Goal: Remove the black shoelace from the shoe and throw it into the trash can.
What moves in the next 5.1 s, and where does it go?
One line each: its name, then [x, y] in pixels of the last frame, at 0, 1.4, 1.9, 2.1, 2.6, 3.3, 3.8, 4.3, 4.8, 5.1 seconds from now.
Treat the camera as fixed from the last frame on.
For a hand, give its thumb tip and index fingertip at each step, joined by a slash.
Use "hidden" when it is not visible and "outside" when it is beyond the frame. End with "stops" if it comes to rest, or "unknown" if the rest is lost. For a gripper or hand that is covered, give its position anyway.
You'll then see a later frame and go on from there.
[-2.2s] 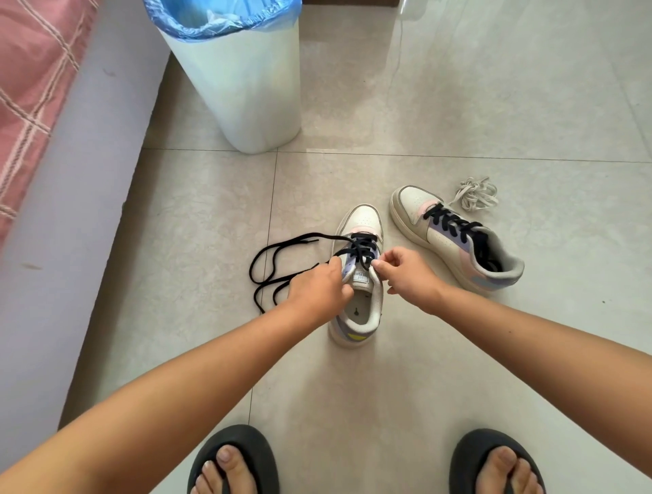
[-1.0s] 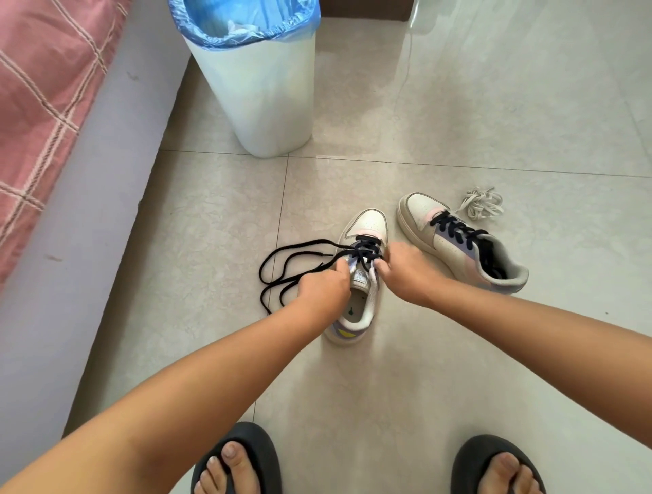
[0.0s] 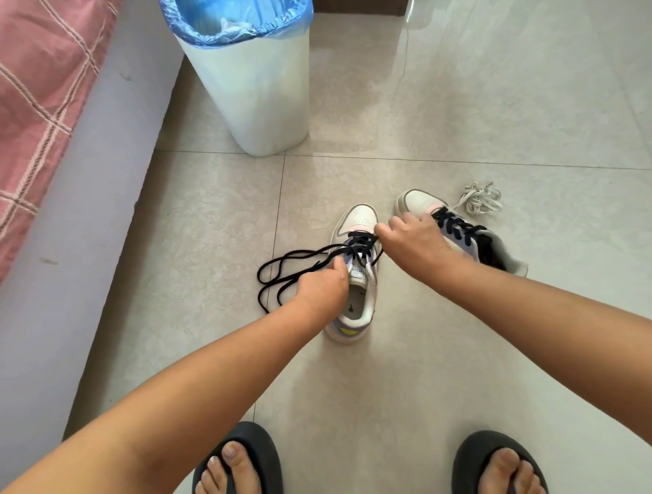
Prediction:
white sneaker with purple and pink trim: [354, 275] [350, 277] [350, 277] [350, 277] [350, 278] [353, 284] [361, 286] [359, 293] stops
black shoelace: [344, 247] [353, 250] [352, 250] [353, 250] [352, 250] [351, 257] [360, 260] [359, 266] [356, 263] [353, 263]
left hand: [332, 278]/[335, 258] [328, 279]/[329, 260] [328, 278]/[329, 259] [327, 278]/[329, 259] [325, 278]/[327, 262] [351, 282]/[331, 276] [336, 281]/[324, 270] [326, 311]/[345, 286] [340, 289]/[348, 274] [341, 304]/[351, 283]
right hand: [386, 245]/[393, 239] [377, 258]/[384, 276] [375, 259]/[384, 283] [376, 270]/[379, 278] [385, 249]/[389, 261] [362, 278]/[380, 276] [388, 278]/[393, 266] [385, 299]/[375, 281] [387, 306]/[380, 294] [374, 291]/[359, 275]

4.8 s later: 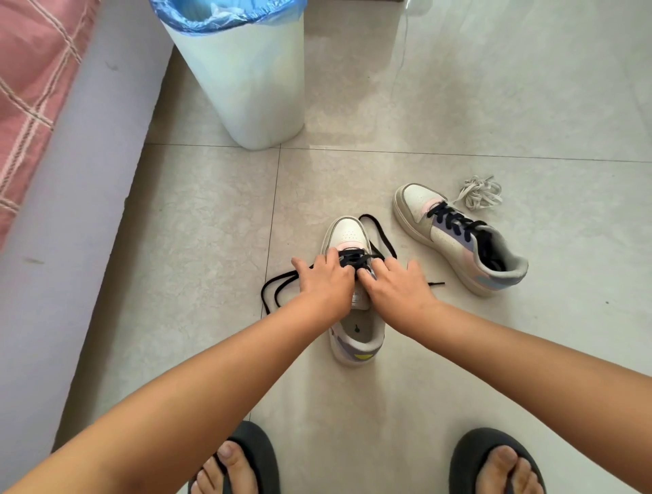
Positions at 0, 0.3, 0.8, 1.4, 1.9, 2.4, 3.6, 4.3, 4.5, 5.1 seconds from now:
white sneaker with purple and pink trim: [356, 292] [352, 293] [357, 295] [349, 295] [354, 270] [350, 279] [327, 240] [331, 228] [343, 224] [349, 213]
black shoelace: [354, 260] [350, 261] [351, 264] [353, 260] [357, 251] [351, 252] [342, 204] [345, 192] [357, 187] [353, 175]
left hand: [337, 287]/[345, 271] [338, 302]/[348, 281] [354, 272]/[349, 286] [329, 244]/[336, 268] [323, 235]/[330, 255] [328, 219]/[327, 245] [281, 208]/[298, 183] [305, 163]/[302, 113] [304, 161]/[298, 107] [275, 141]/[319, 112]
right hand: [385, 304]/[378, 292] [372, 289]/[357, 273] [366, 287]/[360, 276] [391, 236]/[386, 264] [406, 216]/[417, 246] [410, 203]/[388, 231] [415, 183]/[409, 181] [473, 115]/[472, 78] [504, 99]/[487, 56] [496, 82]/[490, 94]

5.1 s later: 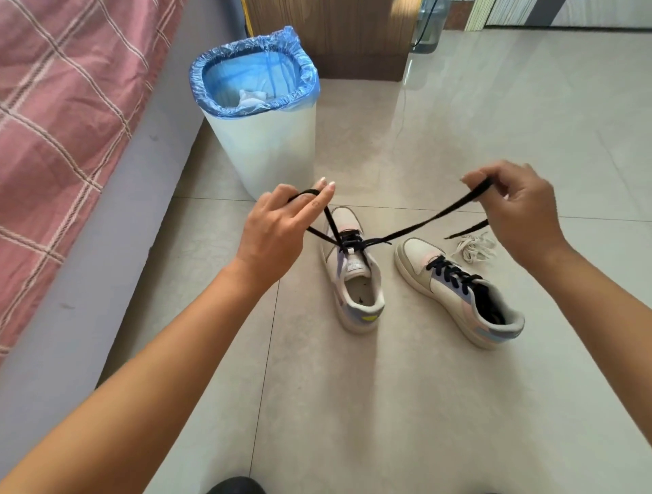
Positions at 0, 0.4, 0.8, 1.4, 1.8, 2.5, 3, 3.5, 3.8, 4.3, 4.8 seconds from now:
white sneaker with purple and pink trim: [352, 270] [338, 277] [334, 279] [324, 286] [345, 304] [342, 305] [343, 308] [341, 308] [343, 311] [357, 305] [361, 302]
black shoelace: [356, 241] [338, 247] [329, 251] [300, 258] [328, 276] [336, 285] [338, 290] [341, 288] [341, 288] [357, 281] [362, 278]
left hand: [290, 206]/[327, 184] [270, 214]/[286, 203] [267, 198]/[261, 193] [257, 216]/[235, 230] [323, 300]/[317, 315] [328, 297]/[332, 306] [323, 296]/[332, 303] [332, 299]/[334, 302] [317, 292]/[315, 294] [332, 287]/[328, 304] [327, 296]/[327, 313]
right hand: [474, 168]/[471, 176] [493, 158]/[493, 184] [511, 153]/[510, 154] [341, 270]/[350, 272] [362, 294]/[367, 292] [340, 356]/[356, 335] [403, 234]/[400, 236] [354, 295]/[362, 283] [355, 310]/[364, 305] [363, 310]/[376, 308] [368, 305]/[378, 302]

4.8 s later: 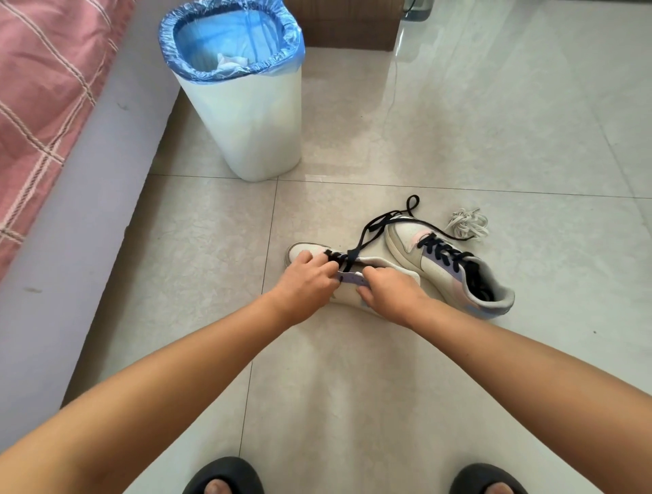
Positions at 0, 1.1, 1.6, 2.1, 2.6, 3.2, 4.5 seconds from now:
white sneaker with purple and pink trim: [350, 281] [341, 278] [350, 275] [347, 278] [349, 278] [348, 278] [333, 303]
black shoelace: [350, 256] [340, 257] [340, 260] [337, 265] [335, 258] [330, 265] [353, 284]
left hand: [315, 275]/[316, 292] [326, 300]/[324, 287] [335, 300]/[323, 288] [310, 309]/[313, 311] [343, 274]/[335, 268] [294, 377]/[285, 377] [310, 290]/[330, 274]
right hand: [357, 284]/[367, 281] [351, 287]/[358, 280] [360, 281]/[366, 278] [361, 281]/[367, 280] [359, 284]/[365, 282] [361, 279]/[366, 279] [389, 255]/[390, 251]

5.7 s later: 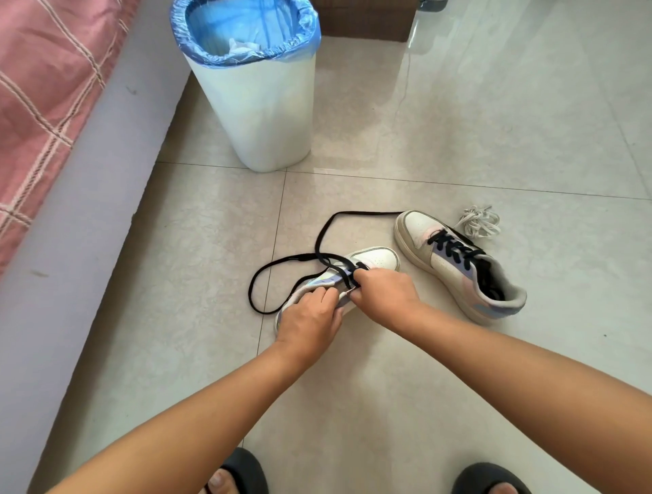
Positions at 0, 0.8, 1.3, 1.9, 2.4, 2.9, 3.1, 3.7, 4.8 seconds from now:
white sneaker with purple and pink trim: [336, 289] [333, 286] [332, 284] [331, 284] [329, 276] [328, 276] [328, 274] [326, 273] [350, 313]
black shoelace: [340, 267] [348, 265] [349, 266] [351, 270] [348, 262] [348, 268] [346, 262] [350, 271] [345, 279]
left hand: [338, 306]/[328, 311] [335, 302]/[328, 293] [331, 298]/[334, 281] [326, 300]/[324, 293] [321, 287]/[325, 268] [320, 285]/[324, 264] [320, 279]/[306, 252] [317, 276]/[302, 262] [335, 294]/[327, 284]
right hand: [359, 294]/[365, 287] [365, 273]/[373, 287] [404, 258]/[403, 258] [377, 320]/[364, 312] [339, 288]/[348, 288] [363, 347]/[373, 342] [335, 284]/[342, 290] [414, 408]/[426, 408] [373, 294]/[371, 285]

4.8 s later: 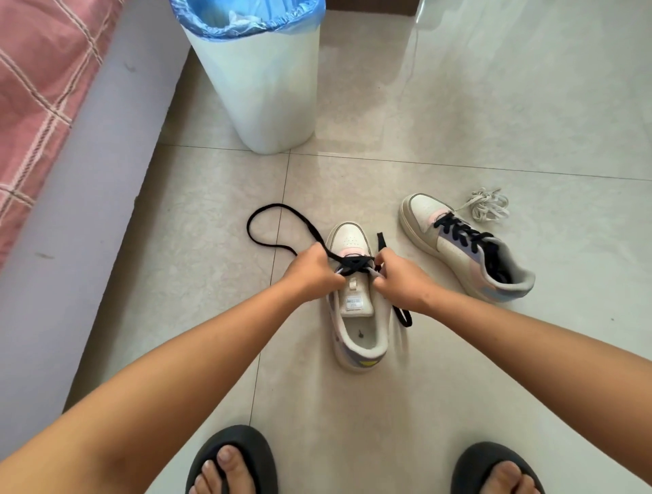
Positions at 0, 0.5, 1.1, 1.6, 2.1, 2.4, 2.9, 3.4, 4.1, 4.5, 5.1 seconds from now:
white sneaker with purple and pink trim: [356, 296] [356, 299] [357, 303] [354, 303] [354, 304] [353, 305] [356, 302] [355, 304] [368, 291] [369, 299] [371, 301]
left hand: [340, 278]/[332, 267] [341, 269]/[336, 279] [339, 272]/[335, 282] [343, 268]/[333, 277] [340, 268]/[333, 278] [341, 268]/[334, 279] [341, 267]/[332, 276] [340, 266]/[332, 275] [325, 273]/[328, 260] [338, 278]/[338, 279] [335, 260]/[324, 265]
right hand: [379, 277]/[376, 269] [362, 265]/[366, 268] [360, 270]/[365, 273] [354, 279]/[370, 279] [354, 269]/[358, 264] [352, 271]/[358, 275] [389, 225]/[392, 233] [391, 190]/[388, 162] [388, 277]/[391, 278] [386, 283]/[393, 284] [390, 285]/[395, 280]

